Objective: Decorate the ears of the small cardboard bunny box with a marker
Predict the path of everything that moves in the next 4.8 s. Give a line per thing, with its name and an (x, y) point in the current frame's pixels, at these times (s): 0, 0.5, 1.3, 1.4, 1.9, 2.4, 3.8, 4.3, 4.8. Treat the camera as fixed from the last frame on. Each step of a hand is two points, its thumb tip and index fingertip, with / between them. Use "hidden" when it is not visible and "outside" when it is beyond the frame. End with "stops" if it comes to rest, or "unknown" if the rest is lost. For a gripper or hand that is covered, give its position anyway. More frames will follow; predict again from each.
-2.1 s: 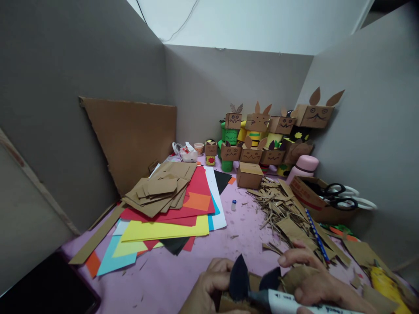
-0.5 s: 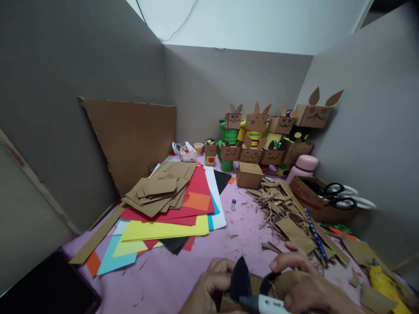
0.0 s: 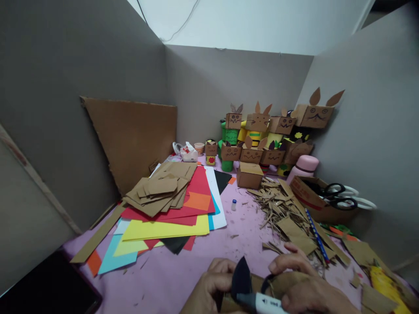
white marker pen: (291, 311) (294, 304) (325, 294) (325, 295) (323, 294) (325, 298) (324, 307) (321, 308) (318, 309)
right hand: outside/(287, 311) (288, 311)/(287, 304) (300, 289)/(301, 284) (299, 290)/(301, 286) (295, 289)/(300, 287) (296, 292)/(301, 293) (294, 303)/(299, 301) unknown

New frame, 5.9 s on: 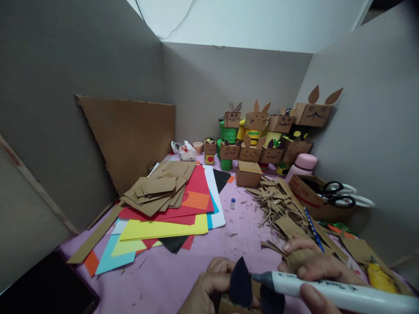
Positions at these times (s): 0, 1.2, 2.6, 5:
small cardboard bunny box with black ears: (251, 298) hidden (251, 297) (244, 293)
white marker pen: (325, 292) (303, 254) (329, 276) (325, 298)
right hand: (297, 288)/(300, 285) (294, 248)/(293, 257) (298, 276)/(298, 273) (286, 298)/(286, 295)

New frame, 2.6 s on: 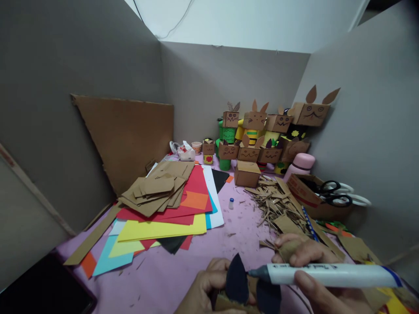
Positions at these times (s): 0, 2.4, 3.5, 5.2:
white marker pen: (325, 275) (322, 296) (316, 283) (287, 243)
left hand: outside/(255, 308) outside/(254, 289) unknown
right hand: (296, 275)/(295, 272) (283, 297)/(284, 295) (289, 283)/(291, 270) (276, 233)/(265, 228)

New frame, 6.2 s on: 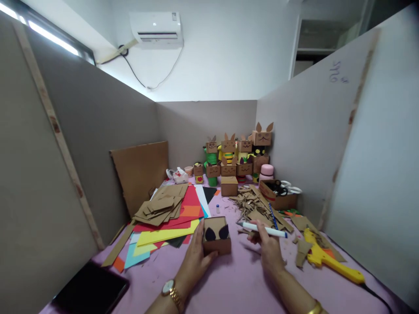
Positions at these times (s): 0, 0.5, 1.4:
small cardboard bunny box with black ears: (217, 236) (215, 234) (223, 225)
white marker pen: (263, 229) (268, 225) (284, 224)
left hand: (213, 249)/(204, 219) (213, 245)/(202, 219) (222, 229)/(209, 207)
right hand: (258, 219)/(251, 223) (268, 212)/(260, 218) (277, 214)/(275, 217)

